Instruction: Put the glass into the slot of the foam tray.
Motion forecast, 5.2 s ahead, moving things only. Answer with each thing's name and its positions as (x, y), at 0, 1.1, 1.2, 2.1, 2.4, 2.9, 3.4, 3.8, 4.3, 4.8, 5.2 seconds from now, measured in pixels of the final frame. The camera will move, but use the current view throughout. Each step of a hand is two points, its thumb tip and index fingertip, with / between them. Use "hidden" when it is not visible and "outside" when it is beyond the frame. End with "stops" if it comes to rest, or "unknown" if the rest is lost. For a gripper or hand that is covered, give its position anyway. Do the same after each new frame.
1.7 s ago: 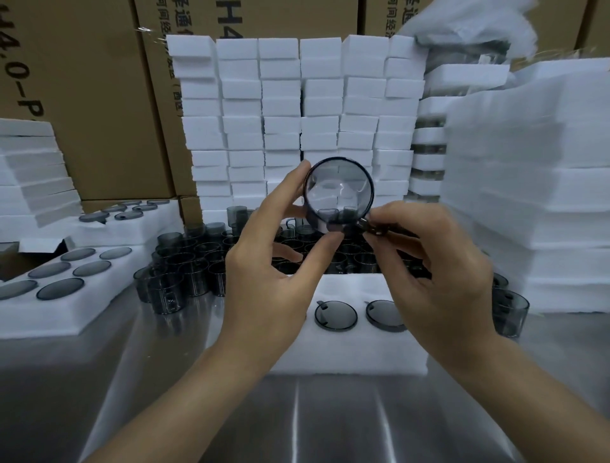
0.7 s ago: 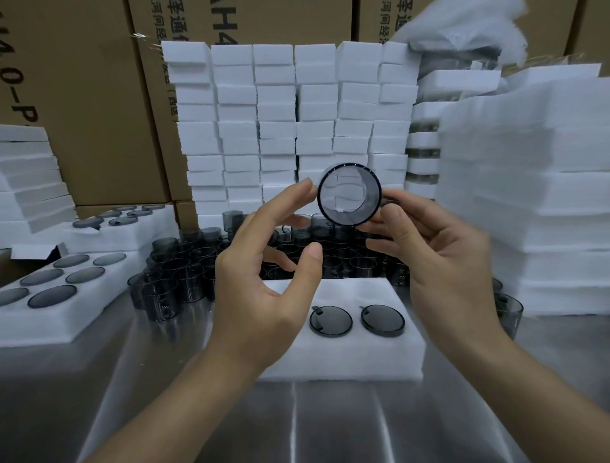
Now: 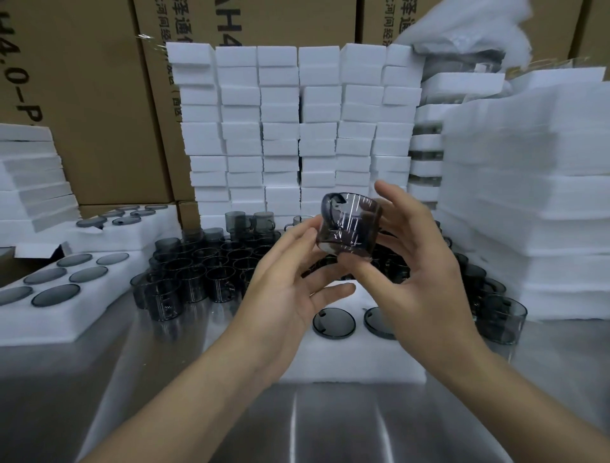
smoky glass mug: (350, 224) (343, 235) (343, 236) (370, 276) (370, 277) (370, 283) (370, 285) (370, 290) (375, 288) stops
left hand: (316, 231)/(335, 218) (328, 235)/(350, 251) (322, 234)/(354, 247) (321, 298)/(316, 280) (325, 304)/(320, 287) (324, 304)/(320, 289) stops
right hand: (347, 257)/(374, 192) (343, 268)/(362, 205) (343, 267)/(363, 209) (369, 274)/(375, 282) (367, 278)/(378, 285) (367, 284)/(380, 295) (370, 272)/(366, 254) (361, 289)/(364, 278) (447, 278)/(438, 254) (466, 288)/(455, 270) (473, 292)/(435, 272)

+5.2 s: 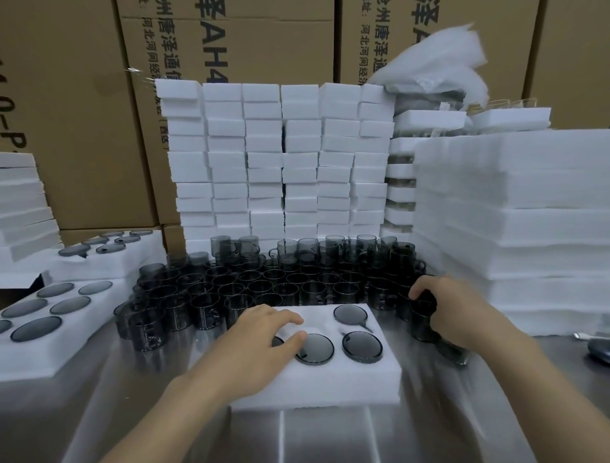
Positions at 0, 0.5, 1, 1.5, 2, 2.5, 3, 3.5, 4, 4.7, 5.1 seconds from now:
smoky glass mug: (452, 344) (320, 296) (285, 286) (299, 248) (310, 244) (291, 250) (282, 276) (278, 265) (277, 266) (302, 306) (319, 274)
left hand: (305, 328)/(305, 317) (344, 310)/(330, 281) (312, 293)/(286, 262) (303, 281)/(278, 223) (303, 283)/(277, 218) (308, 276)/(269, 208) (315, 282)/(280, 250) (303, 273)/(271, 224) (309, 275)/(269, 228) (316, 277)/(293, 284) (323, 296)/(303, 241)
right hand: (443, 314)/(409, 295) (341, 297)/(317, 278) (315, 298)/(312, 271) (321, 288)/(334, 232) (327, 283)/(342, 218) (318, 288)/(328, 229) (307, 311)/(296, 259) (310, 307)/(334, 233) (306, 315)/(323, 238) (312, 321)/(309, 261) (343, 261)/(307, 271)

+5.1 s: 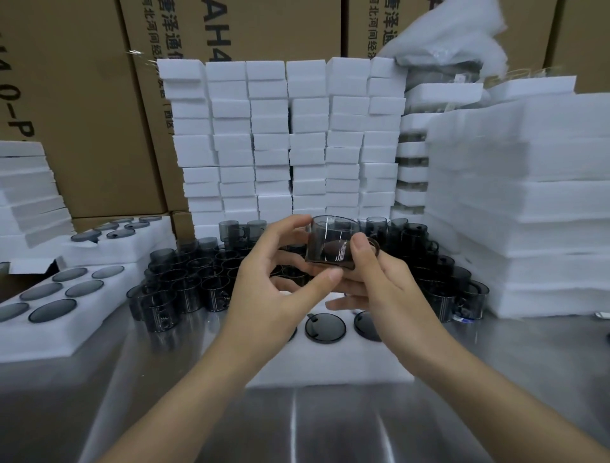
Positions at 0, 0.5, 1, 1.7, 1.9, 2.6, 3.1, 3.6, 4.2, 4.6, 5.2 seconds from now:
smoky glass mug: (333, 242) (326, 261) (340, 254) (324, 274) (336, 265) (335, 293) (331, 299) (331, 308) (334, 310) (334, 310) hidden
smoky glass mug: (441, 303) (441, 303) (441, 303) (441, 303) (441, 303) (441, 303) (441, 303) (441, 303) hidden hidden (326, 275)
left hand: (335, 272)/(313, 217) (330, 283)/(327, 229) (336, 283)/(324, 225) (322, 295)/(328, 234) (315, 286)/(306, 235) (316, 319)/(304, 330) (319, 324)/(306, 334) (320, 323)/(307, 335) (306, 305)/(292, 318) (290, 296)/(288, 309) (323, 306)/(317, 253)
right hand: (355, 236)/(318, 249) (320, 274)/(341, 228) (362, 238)/(344, 235) (323, 275)/(323, 249) (339, 268)/(343, 268) (332, 292)/(348, 297) (323, 302)/(342, 305) (324, 309)/(336, 324) (403, 264)/(401, 261) (416, 294)/(423, 298) (319, 302)/(322, 269)

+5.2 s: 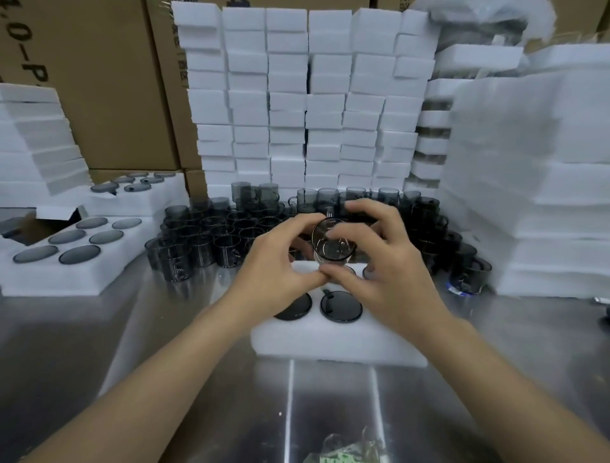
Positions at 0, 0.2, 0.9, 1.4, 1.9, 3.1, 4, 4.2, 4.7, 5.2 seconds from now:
smoky glass mug: (334, 241) (331, 263) (320, 271) (322, 261) (322, 263) (323, 243) (316, 244) (315, 241) (305, 260) (319, 245)
left hand: (328, 270)/(326, 220) (332, 286)/(329, 233) (316, 294)/(318, 243) (329, 289)/(319, 223) (326, 275)/(326, 238) (319, 266)/(308, 211) (313, 266)/(311, 214) (316, 262)/(305, 211) (323, 273)/(324, 226) (315, 267)/(310, 213)
right hand: (325, 266)/(330, 235) (326, 288)/(332, 225) (312, 298)/(326, 250) (342, 228)/(333, 298) (345, 238)/(349, 290) (335, 252)/(317, 239) (326, 272)/(315, 228) (331, 255)/(317, 226) (312, 257)/(319, 231) (346, 234)/(336, 219)

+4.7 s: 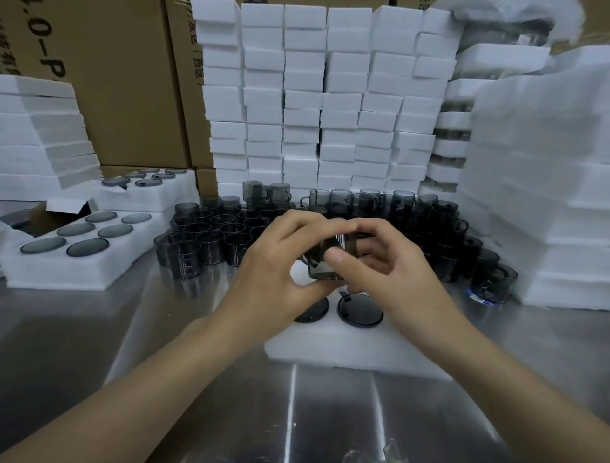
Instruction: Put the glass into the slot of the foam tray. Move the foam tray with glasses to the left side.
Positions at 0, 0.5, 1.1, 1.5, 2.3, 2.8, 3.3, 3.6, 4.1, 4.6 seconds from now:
smoky glass mug: (397, 281) (397, 281) (397, 281) (397, 281) (397, 281) (397, 281) (401, 280) (402, 279) (387, 204) (175, 141)
smoky glass mug: (353, 278) (353, 278) (353, 278) (353, 278) (353, 278) (353, 278) (353, 278) (356, 275) (337, 198) (141, 136)
smoky glass mug: (329, 256) (343, 241) (323, 251) (326, 250) (314, 263) (311, 268) (312, 272) (311, 272) (293, 192) (110, 151)
white foam tray with glasses: (359, 320) (359, 320) (359, 320) (359, 320) (359, 320) (359, 320) (359, 320) (362, 317) (338, 243) (133, 173)
left hand: (343, 273)/(345, 223) (334, 266)/(331, 208) (347, 277)/(336, 204) (339, 262)/(331, 217) (303, 269)/(316, 234) (303, 262)/(313, 249) (303, 265)/(310, 256) (303, 273)/(263, 314) (285, 212)/(290, 231) (88, 167)/(112, 184)
right hand: (334, 254)/(339, 228) (369, 231)/(358, 216) (354, 241)/(337, 231) (355, 245)/(362, 251) (343, 280)/(321, 262) (339, 290)/(315, 275) (345, 273)/(335, 269) (395, 262)/(436, 299) (398, 214)/(407, 249) (380, 228)/(371, 226)

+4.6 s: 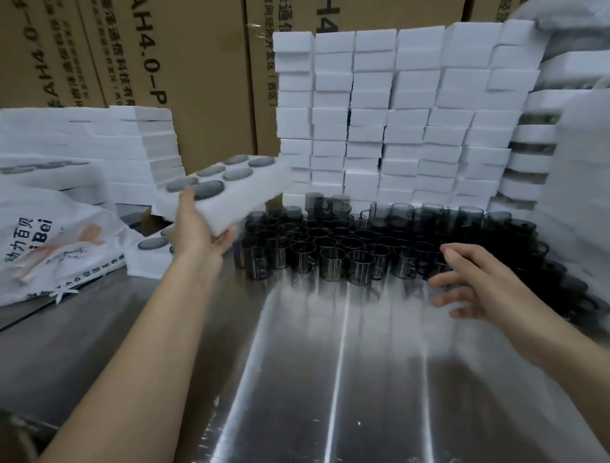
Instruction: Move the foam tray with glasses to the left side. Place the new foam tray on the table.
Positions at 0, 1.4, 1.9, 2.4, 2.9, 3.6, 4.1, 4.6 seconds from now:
smoky glass mug: (261, 162) (216, 201) stops
smoky glass mug: (236, 159) (189, 198) stops
smoky glass mug: (211, 171) (172, 205) stops
white foam tray with glasses: (227, 189) (193, 220) stops
empty white foam tray: hidden hidden hidden hidden outside outside (362, 252) (409, 300)
left hand: (195, 184)/(209, 197) (199, 209)/(156, 192) (206, 228)/(187, 225) (205, 227)/(189, 227) (235, 217)/(227, 201) (404, 315)/(412, 320) unknown
right hand: (449, 248)/(437, 245) (428, 271)/(418, 270) (429, 277)/(419, 275) (426, 281)/(419, 280) (459, 227)/(454, 215) outside (401, 309)/(387, 279) (497, 274)/(462, 269)

